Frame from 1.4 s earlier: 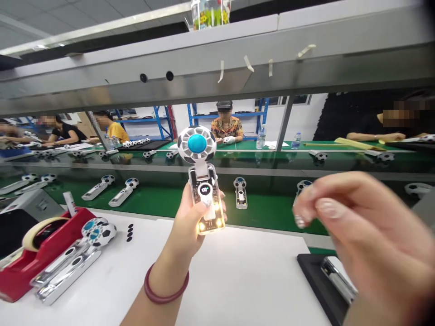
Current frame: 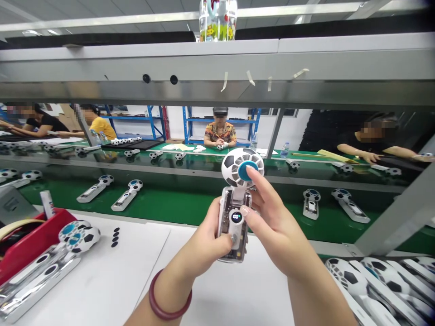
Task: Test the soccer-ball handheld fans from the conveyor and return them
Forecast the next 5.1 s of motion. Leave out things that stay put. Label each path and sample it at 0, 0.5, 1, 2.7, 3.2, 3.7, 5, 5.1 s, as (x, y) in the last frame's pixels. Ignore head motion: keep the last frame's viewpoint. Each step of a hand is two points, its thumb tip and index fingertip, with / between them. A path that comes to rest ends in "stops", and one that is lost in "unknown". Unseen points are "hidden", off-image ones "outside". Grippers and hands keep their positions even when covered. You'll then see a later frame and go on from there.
soccer-ball handheld fan: (237, 206) (237, 205) (237, 205) hidden (252, 200) stops
soccer-ball handheld fan: (127, 195) (127, 195) (127, 195) (127, 195) (162, 201) (193, 190) (242, 210) (241, 212)
left hand: (242, 232)/(238, 201) (240, 234)/(237, 203) (239, 236)/(236, 203) (170, 199)/(171, 204) (173, 220)/(171, 212) (183, 200)/(191, 198) (247, 221)/(242, 201) (246, 220)/(242, 203)

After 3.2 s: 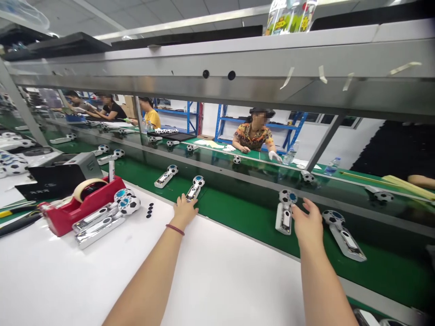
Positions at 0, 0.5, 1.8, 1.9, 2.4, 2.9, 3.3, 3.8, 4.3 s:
soccer-ball handheld fan: (285, 211) outside stops
soccer-ball handheld fan: (195, 188) (241, 184) hidden hidden hidden hidden hidden hidden (336, 226)
left hand: (197, 209)/(196, 201) (213, 192)/(220, 193) (289, 231)/(283, 209) (289, 230)/(282, 211) (292, 237)/(286, 220) (293, 241)/(287, 217) (293, 244)/(286, 225) (296, 261)/(283, 215) (287, 260)/(279, 215)
right hand: (290, 205)/(302, 198) (257, 199)/(258, 190) (286, 201)/(278, 174) (285, 202)/(276, 175) (287, 204)/(278, 178) (289, 205)/(277, 178) (295, 207)/(281, 179) stops

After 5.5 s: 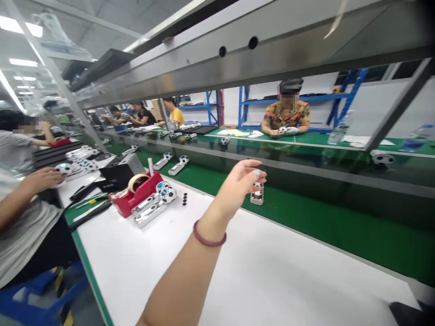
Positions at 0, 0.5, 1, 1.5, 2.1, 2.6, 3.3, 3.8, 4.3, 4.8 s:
soccer-ball handheld fan: hidden hidden outside (336, 220) (332, 219) (327, 196) stops
soccer-ball handheld fan: (257, 192) (268, 190) (277, 187) (287, 176) (295, 175) (305, 181) (350, 199) (372, 203) (393, 203) (379, 191)
left hand: (262, 176)/(262, 166) (271, 189)/(264, 185) (285, 190)/(279, 195) (300, 190)/(277, 180) (310, 193)/(283, 174) (302, 185)/(292, 171) (350, 223)/(330, 178) (372, 232)/(337, 180) (387, 237)/(345, 177) (385, 237)/(336, 162)

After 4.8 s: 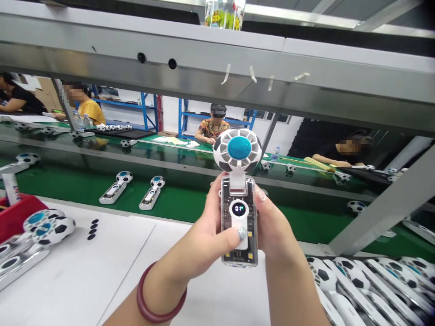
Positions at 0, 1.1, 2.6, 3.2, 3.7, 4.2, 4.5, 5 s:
soccer-ball handheld fan: (238, 197) (233, 196) (285, 217) (248, 204) (231, 198) (280, 210) stops
soccer-ball handheld fan: (116, 187) (116, 187) (116, 187) (116, 187) (168, 193) (173, 195) (183, 168) (210, 190)
soccer-ball handheld fan: (152, 192) (152, 192) (152, 192) (152, 192) (152, 192) (210, 199) (214, 195) (240, 175)
left hand: (246, 227)/(229, 175) (242, 228)/(225, 173) (262, 278)/(266, 202) (173, 177)/(179, 167) (177, 204)/(176, 195) (175, 200)/(179, 199) (179, 181)/(165, 170) (199, 189)/(196, 177)
right hand: (253, 189)/(228, 173) (252, 187)/(222, 177) (275, 222)/(243, 193) unknown

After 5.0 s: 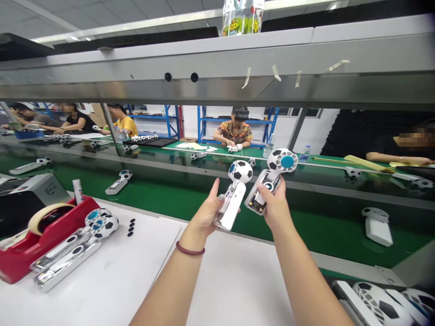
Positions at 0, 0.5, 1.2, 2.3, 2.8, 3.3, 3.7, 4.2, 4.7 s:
soccer-ball handheld fan: (234, 195) (214, 210) (197, 217) (198, 221) (200, 221) (201, 222) (203, 222) stops
soccer-ball handheld fan: (270, 181) (245, 207) (222, 221) stops
left hand: (223, 194)/(218, 181) (200, 184)/(221, 196) (201, 230)/(199, 222) (201, 233)/(201, 224) (202, 233)/(204, 224) (202, 233)/(203, 227) (205, 235)/(205, 225) (206, 239)/(209, 224) (205, 239)/(208, 224)
right hand: (259, 181)/(271, 172) (257, 182)/(241, 189) (217, 222)/(219, 219) (223, 232)/(224, 215) (221, 232)/(223, 215) (222, 233)/(223, 216) (222, 232)/(224, 215) stops

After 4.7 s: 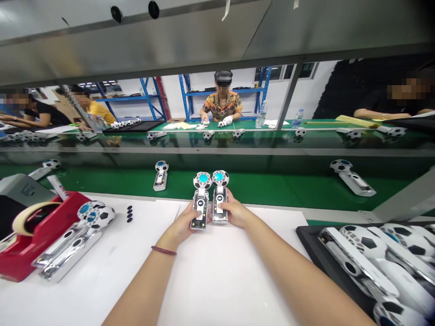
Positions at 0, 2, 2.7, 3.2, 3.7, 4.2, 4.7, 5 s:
soccer-ball handheld fan: (200, 200) (189, 159) (221, 170) hidden hidden hidden hidden hidden
soccer-ball handheld fan: (220, 197) (285, 149) (263, 168) hidden hidden hidden hidden hidden
soccer-ball handheld fan: (160, 175) hidden (193, 174) (233, 143) (270, 153) (255, 169) stops
left hand: (203, 213)/(205, 199) (205, 158)/(198, 155) (203, 187)/(198, 177) (225, 170)/(227, 148) (256, 179)/(246, 152) (266, 179)/(258, 170) (264, 184)/(257, 168) (265, 185)/(258, 170)
right hand: (218, 207)/(220, 186) (275, 143)/(270, 147) (254, 154)/(260, 144) (250, 151)/(252, 132) (287, 142)/(280, 114) (270, 157)/(262, 123) stops

